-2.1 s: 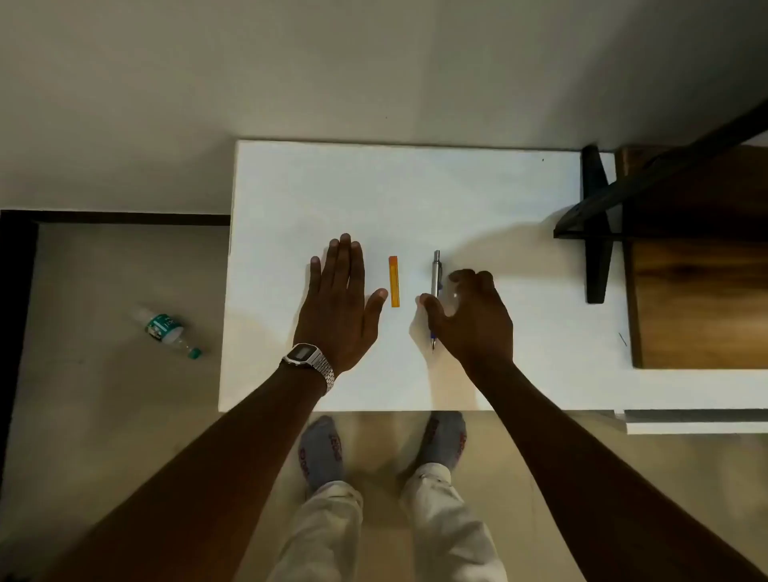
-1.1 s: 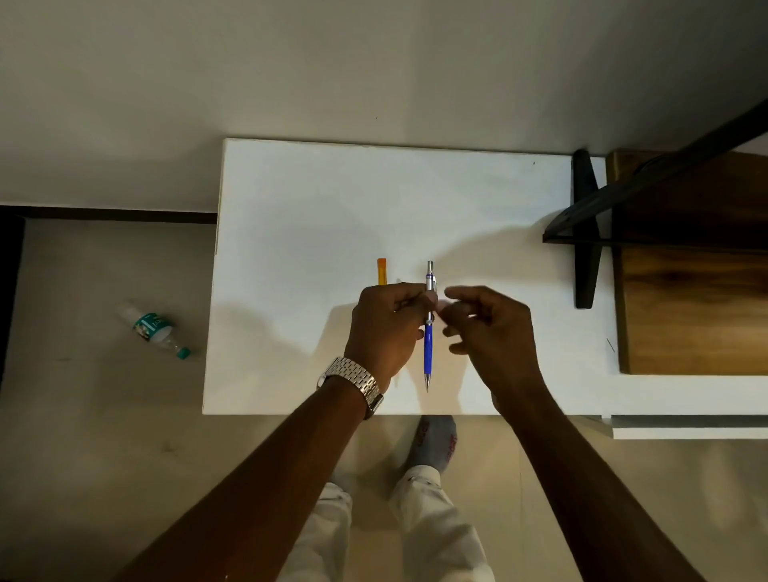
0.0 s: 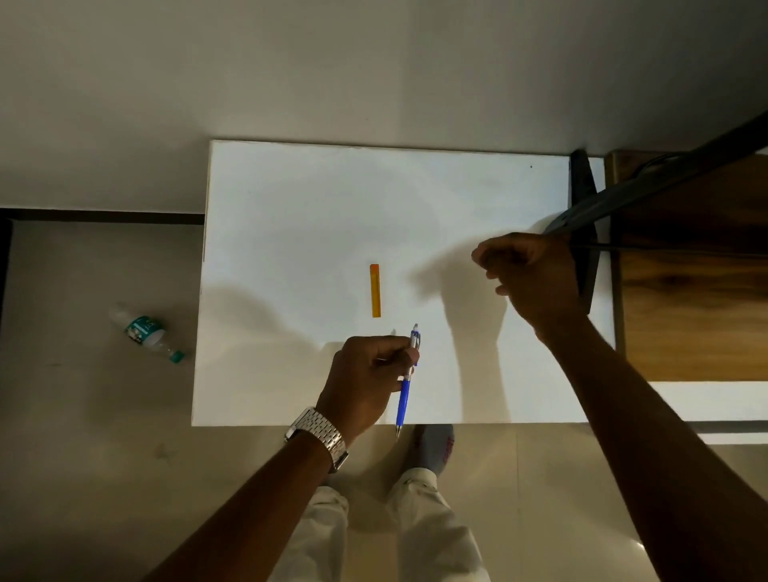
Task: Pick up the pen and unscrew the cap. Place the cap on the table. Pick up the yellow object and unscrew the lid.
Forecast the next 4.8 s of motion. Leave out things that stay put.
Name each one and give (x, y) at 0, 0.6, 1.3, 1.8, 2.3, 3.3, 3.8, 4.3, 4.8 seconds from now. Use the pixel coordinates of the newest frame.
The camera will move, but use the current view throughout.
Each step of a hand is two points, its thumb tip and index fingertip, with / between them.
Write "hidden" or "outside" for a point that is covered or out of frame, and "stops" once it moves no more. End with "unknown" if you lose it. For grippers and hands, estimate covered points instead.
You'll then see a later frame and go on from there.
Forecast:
blue and silver mechanical pencil: (407, 374) (420, 356) (425, 354) (428, 363) (438, 329) (443, 320) stops
tiny pencil eraser plug: (415, 326) (421, 306) hidden hidden hidden hidden hidden (504, 315) (504, 315)
yellow lead case: (376, 293) (376, 293) (376, 293) (376, 293) (376, 293) (381, 296) (376, 289) (385, 311) (387, 348)
small orange lid: (374, 268) (374, 268) (374, 268) (374, 268) (374, 268) (376, 269) (377, 272) (388, 291) (394, 314)
left hand: (412, 348)/(420, 350) (421, 332)/(425, 326) (426, 328)/(429, 324) (429, 338)/(430, 333) (435, 303)/(438, 303) (391, 272)/(368, 273) (383, 295)/(376, 296) (395, 318)/(379, 316) (396, 348)/(388, 332)
right hand: (480, 254)/(476, 253) (480, 278)/(478, 268) (448, 304)/(439, 303) (486, 298)/(479, 301) (491, 317)/(500, 321) (500, 314)/(502, 316) (468, 313)/(469, 319) (420, 309)/(419, 309) (405, 314)/(396, 310)

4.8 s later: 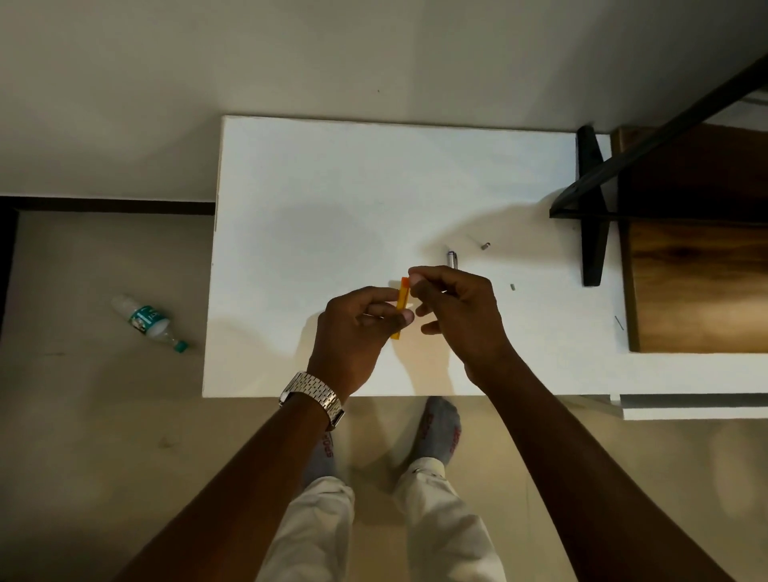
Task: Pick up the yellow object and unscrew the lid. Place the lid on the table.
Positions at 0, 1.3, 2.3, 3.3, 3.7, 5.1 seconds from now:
yellow lead case: (400, 312) (351, 326) (383, 412) (330, 345) (334, 334) (341, 316)
small orange lid: (406, 282) hidden hidden hidden (373, 253) (373, 253)
left hand: (409, 312)/(400, 298) (362, 302)/(370, 301) (382, 381)/(394, 387) (335, 325)/(341, 322) (341, 317)/(343, 312) (352, 309)/(341, 316)
right hand: (417, 279)/(408, 275) (373, 285)/(359, 284) (417, 308)/(407, 305) (381, 261)/(367, 264) (382, 256)/(369, 249) (483, 302)/(488, 284)

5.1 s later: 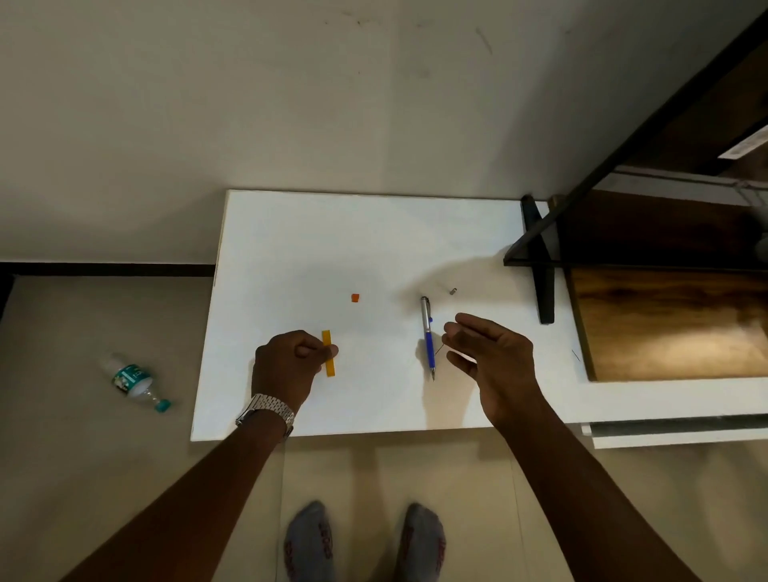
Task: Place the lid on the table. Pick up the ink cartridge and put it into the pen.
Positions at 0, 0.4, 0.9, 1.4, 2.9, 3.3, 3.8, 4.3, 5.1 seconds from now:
blue and silver mechanical pencil: (428, 335) (428, 335) (428, 335) (435, 332) (450, 354) (444, 347) (421, 327) (400, 335) (412, 339)
thin pencil lead: (443, 346) (456, 348) (474, 350) (504, 358) (482, 298) (463, 306) hidden hidden hidden
left hand: (338, 348)/(328, 355) (464, 382)/(465, 384) (464, 363)/(464, 374) (440, 334)/(426, 331) (445, 369)/(437, 351) (439, 361)/(435, 343) (417, 338)/(417, 329) (400, 348)/(398, 339) (413, 351)/(411, 343)
right hand: (453, 334)/(456, 319) (463, 358)/(463, 336) (476, 361)/(468, 356) (503, 372)/(495, 369) (482, 304)/(475, 308) (464, 323)/(459, 314) (487, 319)/(484, 311) (464, 284)/(464, 265) (488, 329)/(482, 324)

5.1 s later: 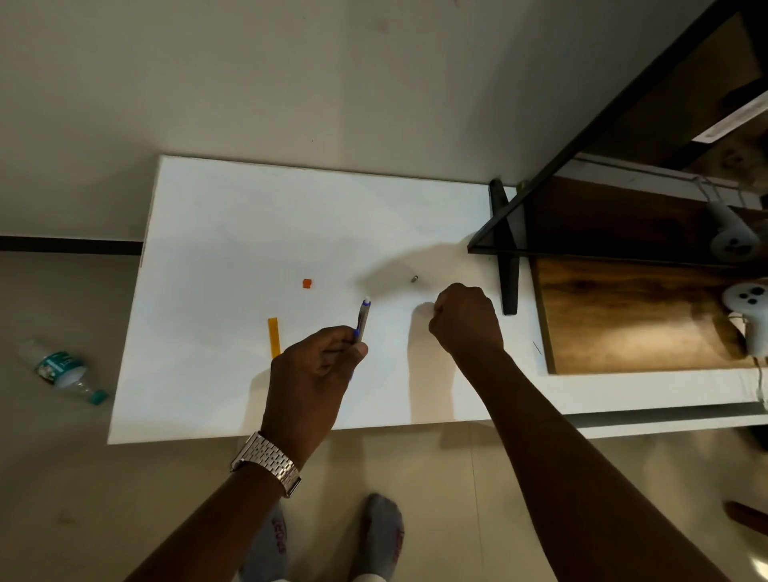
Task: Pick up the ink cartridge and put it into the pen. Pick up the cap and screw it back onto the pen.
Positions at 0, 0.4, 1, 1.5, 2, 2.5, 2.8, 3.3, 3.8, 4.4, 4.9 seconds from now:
blue and silver mechanical pencil: (359, 331) (359, 326) (349, 325) (355, 319) (357, 320) (358, 313) (362, 315) (358, 318) (363, 320) (366, 321) (369, 325)
small silver pencil cap: (414, 278) (414, 278) (414, 278) (414, 278) (402, 276) (388, 273) (383, 279) (381, 286) (387, 291) (391, 293) (384, 284)
left hand: (361, 344)/(360, 335) (361, 343)/(360, 330) (350, 341)/(350, 327) (357, 336)/(358, 329) (358, 336)/(357, 329) (359, 332)/(357, 322) (362, 333)/(360, 321) (356, 333)/(356, 321) (357, 336)/(358, 321) (360, 336)/(360, 318) (364, 343)/(363, 326)
right hand: (447, 319)/(441, 315) (387, 272)/(370, 266) (379, 294)/(365, 289) (442, 263)/(432, 246) (424, 278)/(410, 273) (397, 281)/(378, 270) (400, 282)/(376, 263) (405, 284)/(369, 257) (403, 284)/(375, 255) (413, 282)/(381, 262) (396, 292)/(368, 251)

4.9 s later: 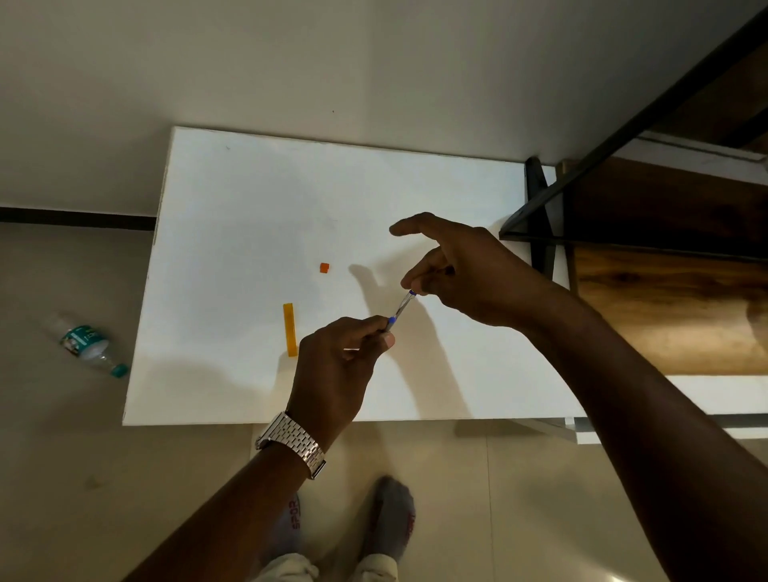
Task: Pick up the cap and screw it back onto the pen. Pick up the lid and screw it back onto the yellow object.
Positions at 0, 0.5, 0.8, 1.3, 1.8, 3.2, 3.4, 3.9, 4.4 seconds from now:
small silver pencil cap: (408, 272) (401, 262) (399, 267) (397, 270) (398, 266) (398, 266) (398, 266) (398, 266) (391, 268)
yellow lead case: (289, 330) (289, 330) (289, 330) (289, 330) (295, 320) (327, 330) (327, 334) (310, 308) (310, 307)
small orange lid: (324, 268) (324, 268) (324, 268) (324, 268) (321, 270) (333, 316) (334, 321) (313, 279) (313, 281)
left hand: (384, 336)/(384, 317) (402, 318)/(394, 311) (400, 310)/(390, 307) (374, 302)/(366, 310) (306, 328)/(290, 318) (326, 341)/(323, 328) (328, 346)/(325, 333) (320, 304)/(310, 300) (321, 303)/(305, 313)
right hand: (421, 282)/(393, 236) (401, 283)/(400, 261) (395, 284)/(398, 267) (397, 265)/(403, 249) (336, 269)/(332, 271) (345, 320)/(343, 317) (347, 326)/(343, 322) (399, 260)/(415, 257) (391, 308)/(401, 308)

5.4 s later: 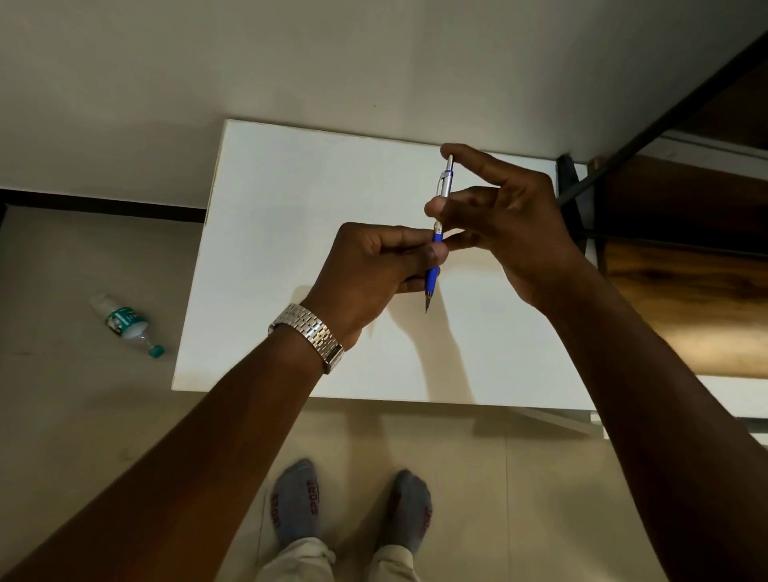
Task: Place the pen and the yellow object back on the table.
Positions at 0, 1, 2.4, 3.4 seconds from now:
blue and silver mechanical pencil: (438, 233) (439, 255) (429, 297) (429, 296)
small silver pencil cap: (450, 162) (448, 177) (431, 252) (431, 253)
left hand: (434, 254)/(436, 239) (434, 269)/(435, 254) (424, 293)/(417, 296) (359, 282)/(350, 282)
right hand: (435, 209)/(442, 153) (437, 221)/(448, 166) (419, 280)/(434, 276) (424, 290)/(431, 286)

